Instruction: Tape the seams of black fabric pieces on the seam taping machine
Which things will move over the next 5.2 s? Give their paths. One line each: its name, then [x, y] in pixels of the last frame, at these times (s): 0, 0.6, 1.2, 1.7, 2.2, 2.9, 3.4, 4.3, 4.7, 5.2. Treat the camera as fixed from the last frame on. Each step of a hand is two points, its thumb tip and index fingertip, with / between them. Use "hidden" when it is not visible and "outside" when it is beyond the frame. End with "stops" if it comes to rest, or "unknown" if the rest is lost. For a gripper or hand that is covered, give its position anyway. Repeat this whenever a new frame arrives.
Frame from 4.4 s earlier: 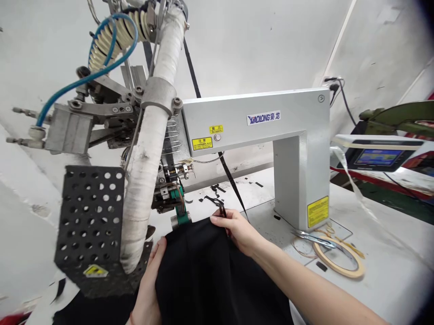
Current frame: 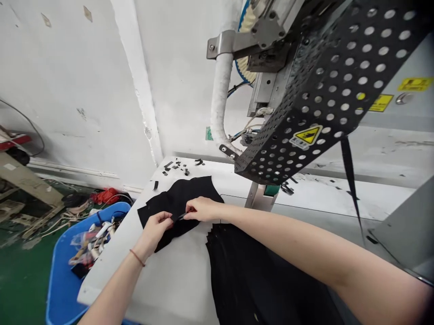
red-handled thread snips: [186, 214] [181, 214] [180, 217] [268, 234] [304, 246] [197, 221] [183, 214] [183, 196] [189, 205] [290, 239]
black fabric piece: [264, 284] [264, 284] [264, 284] [264, 284] [264, 284] [264, 284] [264, 284] [264, 284] [264, 284] [275, 290]
left hand: [175, 219]/[175, 219] [176, 216]/[173, 217] [177, 216]/[175, 216] [87, 258]/[87, 267] unknown
right hand: [185, 218]/[188, 215] [176, 221]/[183, 218] [178, 224]/[183, 222] [251, 236]/[261, 242] [282, 240]/[291, 255] [200, 220]/[192, 219] [184, 220]/[182, 219] [178, 202]/[180, 206] [182, 214]/[187, 215] [282, 241]/[273, 227]

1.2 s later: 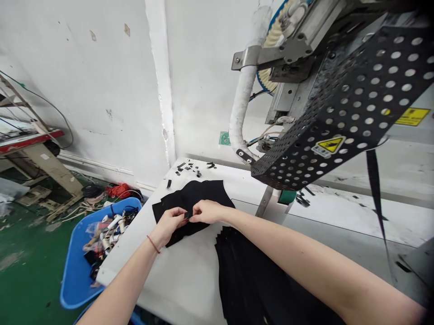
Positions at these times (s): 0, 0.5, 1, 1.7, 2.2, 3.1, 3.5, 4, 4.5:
red-handled thread snips: [193, 216] [282, 241] [321, 259] [208, 222] [194, 214] [195, 197] [203, 205] [305, 250] [315, 243]
black fabric piece: [192, 203] [193, 209] [193, 209] [192, 205] [190, 200] [189, 212] [191, 207] [196, 206] [196, 206]
black fabric piece: [271, 287] [271, 287] [271, 287] [271, 287] [271, 287] [271, 287] [271, 287] [286, 303] [293, 290]
left hand: [190, 214]/[188, 215] [107, 242]/[107, 251] unknown
right hand: [190, 222]/[195, 221] [264, 241]/[275, 249] [297, 250]/[306, 267] [211, 221]/[203, 219] [196, 219]/[193, 218] [191, 201]/[192, 205] [195, 212]/[200, 214] [296, 252]/[287, 236] [301, 253]/[291, 232]

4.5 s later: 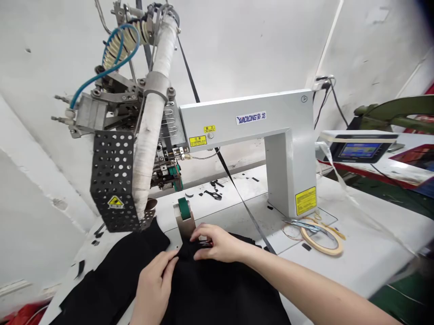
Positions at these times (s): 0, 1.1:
red-handled thread snips: [205, 242] [215, 189]
black fabric piece: [220, 289] [199, 226]
right hand: [197, 261]/[191, 243] [202, 191]/[206, 199]

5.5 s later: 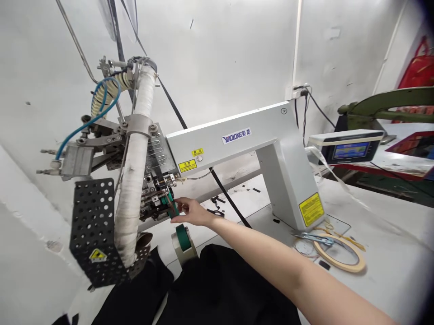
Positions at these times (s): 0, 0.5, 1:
red-handled thread snips: [183, 209] [182, 208] [241, 240]
black fabric piece: [227, 291] [227, 291] [222, 301]
right hand: [173, 222]/[174, 205] [177, 220]/[176, 205] [219, 268]/[233, 265]

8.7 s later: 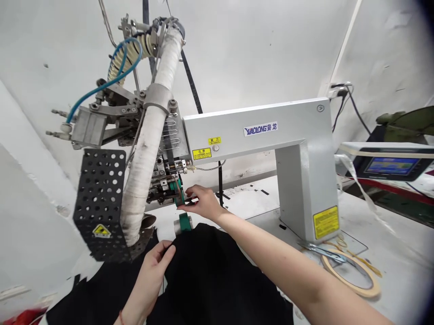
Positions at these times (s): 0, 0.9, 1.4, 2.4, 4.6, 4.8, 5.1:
red-handled thread snips: [191, 200] [206, 227] [204, 207] [204, 198] [207, 205] [214, 221] [189, 275]
black fabric piece: [217, 280] [219, 283] [205, 265] [199, 256] hidden hidden [108, 302]
left hand: [176, 244]/[178, 249] [181, 235]/[181, 231] [169, 223]/[168, 226] unknown
right hand: [178, 208]/[186, 196] [197, 233]/[199, 235] [194, 211]/[202, 216] [192, 200]/[199, 207] [204, 207]/[199, 204] [213, 223]/[206, 221] [185, 280]/[175, 277]

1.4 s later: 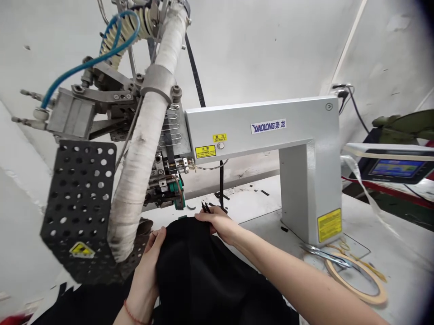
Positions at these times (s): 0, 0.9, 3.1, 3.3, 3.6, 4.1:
red-handled thread snips: [206, 209] [205, 200] [209, 208] [218, 227] [191, 290] [106, 320]
black fabric piece: [207, 275] [201, 265] hidden hidden [97, 316] [92, 308]
right hand: [195, 215]/[203, 220] [193, 203]/[200, 210] [207, 211]/[201, 207] [217, 229]/[209, 226] [186, 296]/[175, 292] outside/[96, 324]

